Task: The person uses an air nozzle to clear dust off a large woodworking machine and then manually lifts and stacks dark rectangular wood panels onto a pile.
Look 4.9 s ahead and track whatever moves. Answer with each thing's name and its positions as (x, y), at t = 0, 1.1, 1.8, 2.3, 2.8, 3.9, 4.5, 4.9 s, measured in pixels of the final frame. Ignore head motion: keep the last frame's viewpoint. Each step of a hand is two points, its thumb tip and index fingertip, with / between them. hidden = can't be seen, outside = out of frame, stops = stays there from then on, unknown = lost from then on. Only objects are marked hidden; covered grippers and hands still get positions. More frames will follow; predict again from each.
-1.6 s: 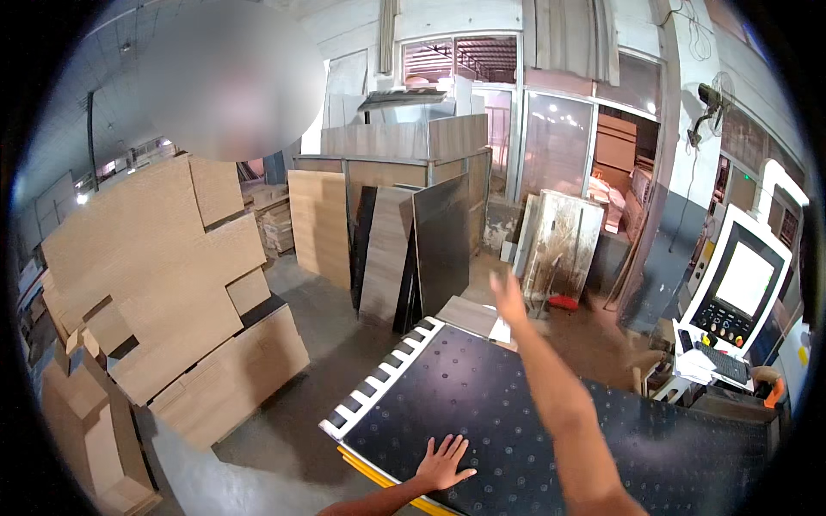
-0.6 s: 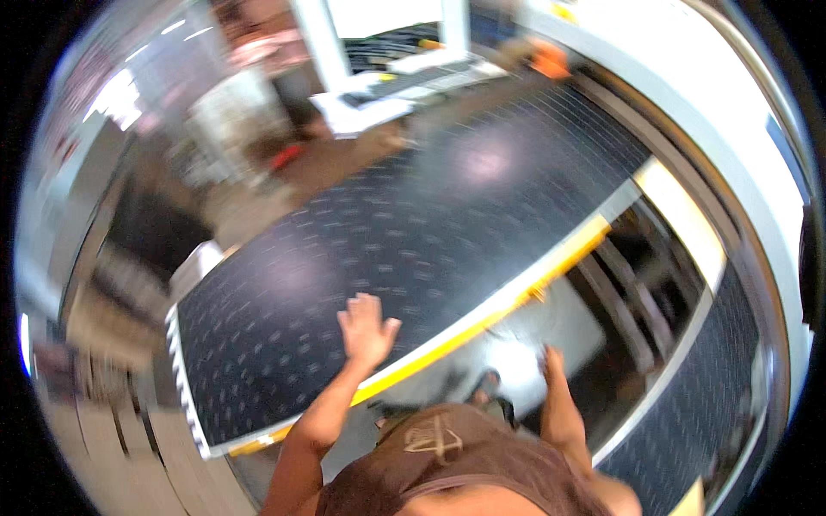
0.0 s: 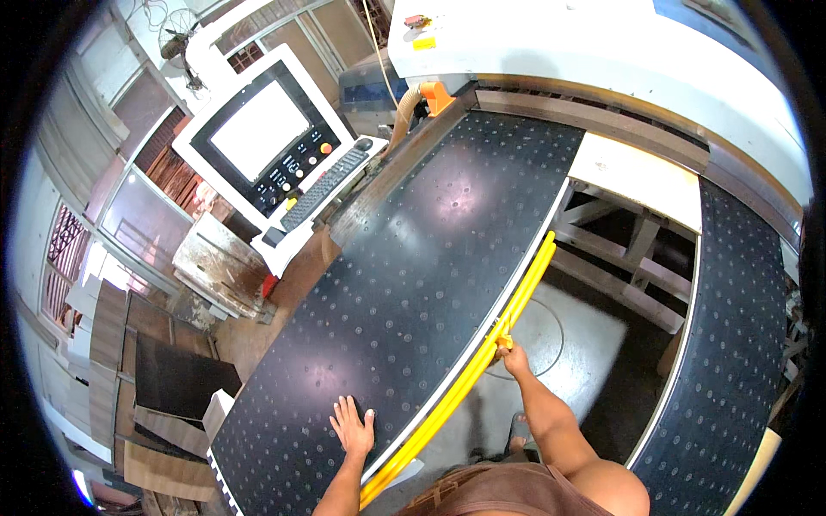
yellow air blow gun with hose: (505, 343) (686, 388) (579, 189) (738, 283) (568, 181) (511, 331) stops
stack of long dark wood panels: hidden hidden hidden hidden (599, 138) (599, 138) (613, 155) (599, 202)
left hand: (371, 413)/(348, 398) (404, 397)/(382, 377) (434, 366)/(410, 346) (436, 370)/(407, 355) (441, 367)/(413, 349) (500, 303)/(475, 275) (500, 289)/(477, 264) (572, 198)/(577, 216)
right hand: (499, 347)/(503, 346) (689, 374)/(672, 382) (570, 184)/(572, 199) (738, 267)/(725, 277) (558, 181)/(565, 194) (672, 225)/(679, 220) (711, 214)/(709, 222) (676, 323)/(678, 323)

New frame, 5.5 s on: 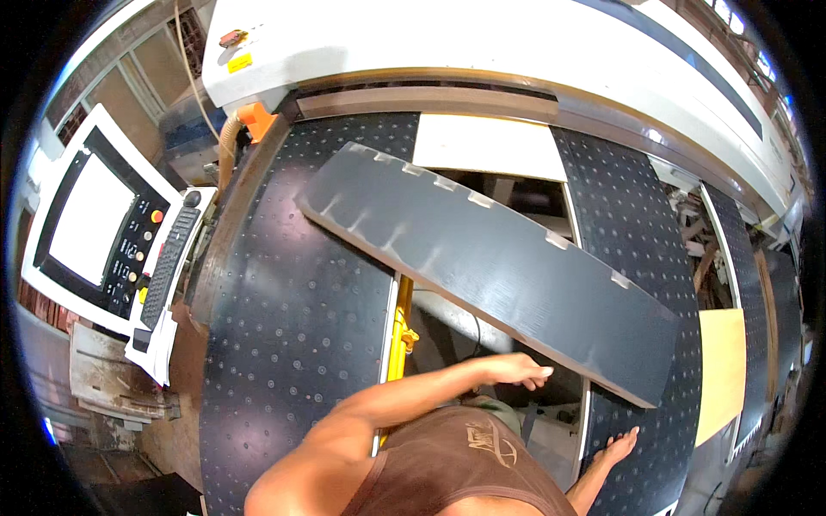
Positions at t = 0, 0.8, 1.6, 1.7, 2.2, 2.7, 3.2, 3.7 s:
stack of long dark wood panels: (490, 262) (636, 381) (695, 278) (697, 263) (688, 206) (679, 194) (685, 180) (684, 177)
left hand: (550, 371)/(544, 379) (445, 354)/(446, 345) (620, 275)/(595, 253) (622, 253)/(598, 233) (610, 164)/(596, 154) (601, 166)/(588, 161) (623, 163)/(611, 159) (630, 150)/(619, 148)
right hand: (636, 427)/(631, 428) (655, 412)/(658, 427) (665, 373)/(679, 371) (664, 373)/(679, 373) (664, 380)/(679, 381) (657, 387)/(676, 385) (657, 389)/(674, 384) (667, 385)/(678, 386)

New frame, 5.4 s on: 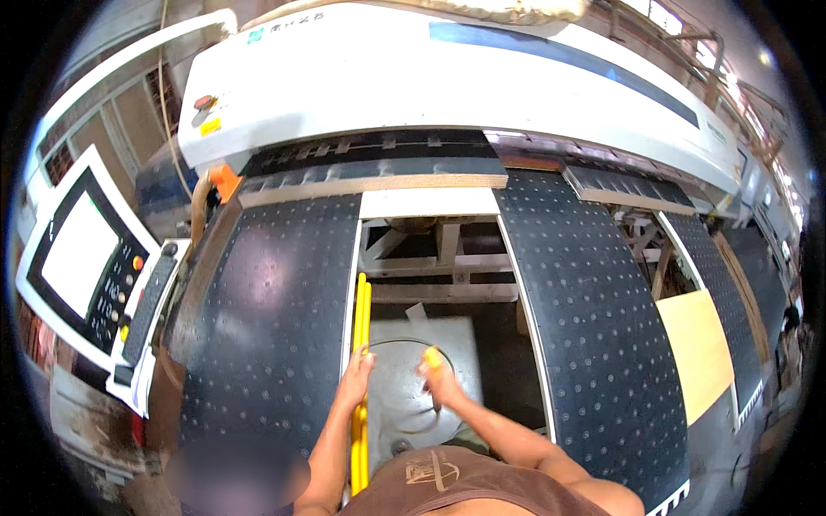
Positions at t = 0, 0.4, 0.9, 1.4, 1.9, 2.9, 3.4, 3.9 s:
yellow air blow gun with hose: (431, 359) (494, 220) (343, 227) (387, 341) (380, 370) stops
stack of long dark wood panels: (372, 178) (372, 178) (372, 178) (372, 178) (372, 178) (419, 201) (422, 266) (502, 342)
left hand: (369, 358)/(368, 351) (346, 398)/(319, 375) (347, 392)/(313, 373) (360, 383)/(331, 361) (355, 329)/(329, 311) (382, 260)/(361, 265) (403, 277)/(411, 281) (384, 354)/(370, 343)
right hand: (427, 366)/(428, 361) (492, 218)/(494, 237) (338, 238)/(351, 255) (401, 337)/(406, 340) (463, 239)/(467, 235) (527, 259)/(532, 260) (616, 370)/(626, 366) (626, 425)/(630, 423)

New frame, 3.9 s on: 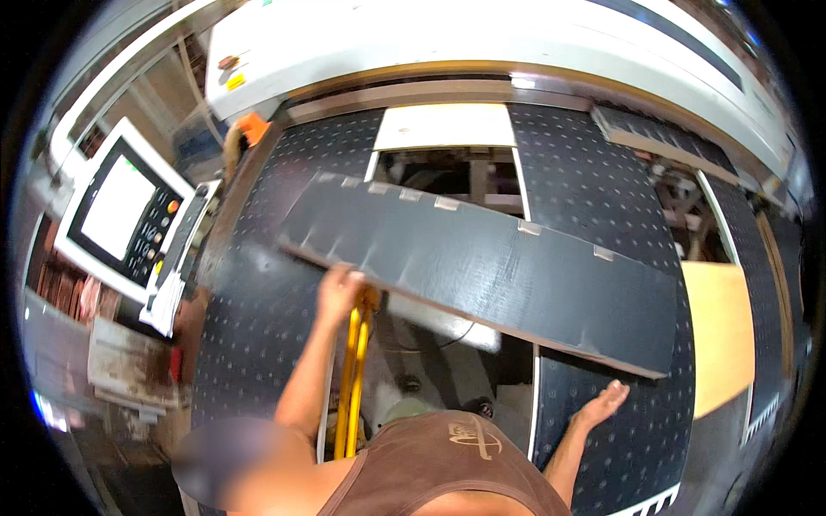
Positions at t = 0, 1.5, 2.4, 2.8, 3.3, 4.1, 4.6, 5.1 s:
yellow air blow gun with hose: (370, 299) hidden hidden hidden hidden (364, 316) (471, 217) (367, 158)
stack of long dark wood panels: (478, 271) (666, 206) (673, 153) (667, 162) stops
left hand: (356, 279)/(346, 270) (566, 202)/(553, 189) (618, 158)/(602, 151) (563, 210)/(560, 190) (368, 307)/(364, 307) (376, 293)/(380, 302) (339, 290)/(316, 271) (335, 309)/(306, 292)
right hand: (614, 382)/(623, 382) (636, 330)/(655, 328) (631, 350)/(652, 342) (638, 336)/(655, 334) (607, 329)/(627, 325) (550, 320)/(573, 311) (482, 224)/(478, 227) (371, 164)/(383, 166)

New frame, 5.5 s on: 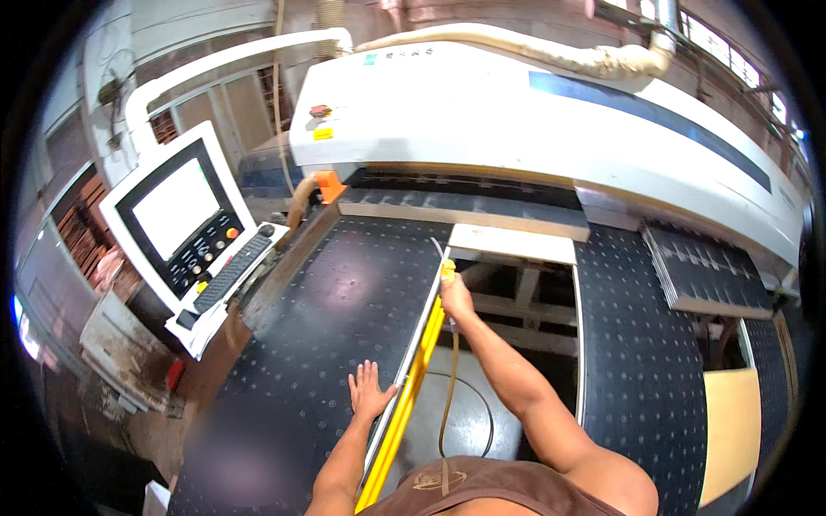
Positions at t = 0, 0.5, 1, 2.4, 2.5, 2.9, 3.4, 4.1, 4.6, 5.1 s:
yellow air blow gun with hose: (448, 271) (534, 342) (416, 402) (420, 414) stops
stack of long dark wood panels: (462, 208) (462, 208) (462, 208) (511, 280) (511, 283) (551, 369) (612, 445) (714, 401) (732, 346) (736, 330)
left hand: (397, 387)/(373, 364) (391, 391)/(371, 368) (397, 392)/(377, 366) (459, 284)/(466, 291) (458, 289)/(464, 296) (521, 416)/(519, 422) (362, 406)/(357, 405) (583, 405)/(577, 385) (659, 347)/(650, 335) (693, 351)/(678, 337)
right hand: (438, 282)/(445, 284) (525, 349)/(526, 353) (414, 404)/(415, 400) (641, 433)/(655, 434) (639, 430)/(653, 430) (657, 478)/(661, 477) (600, 480)/(619, 493) (659, 441)/(674, 439) (652, 440)/(670, 438) (652, 453)/(670, 450)

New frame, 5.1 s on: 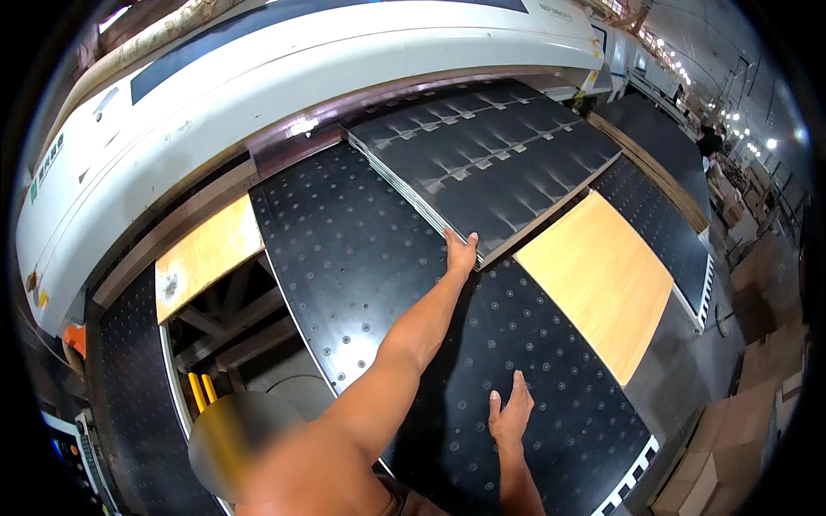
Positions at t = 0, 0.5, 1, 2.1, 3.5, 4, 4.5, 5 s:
yellow air blow gun with hose: (256, 501) (256, 501) (246, 493) (142, 343) (280, 463) (204, 401) (194, 419) (235, 465)
left hand: (474, 234)/(444, 228) (389, 377)/(368, 351) (238, 474)/(249, 477) outside outside outside outside (213, 465)/(188, 459)
right hand: (495, 394)/(519, 374) (505, 380)/(520, 363) (435, 386)/(449, 370) (148, 339)/(159, 332) (280, 434)/(292, 429) (210, 380)/(223, 375) (208, 412)/(212, 408) (233, 388)/(225, 375)

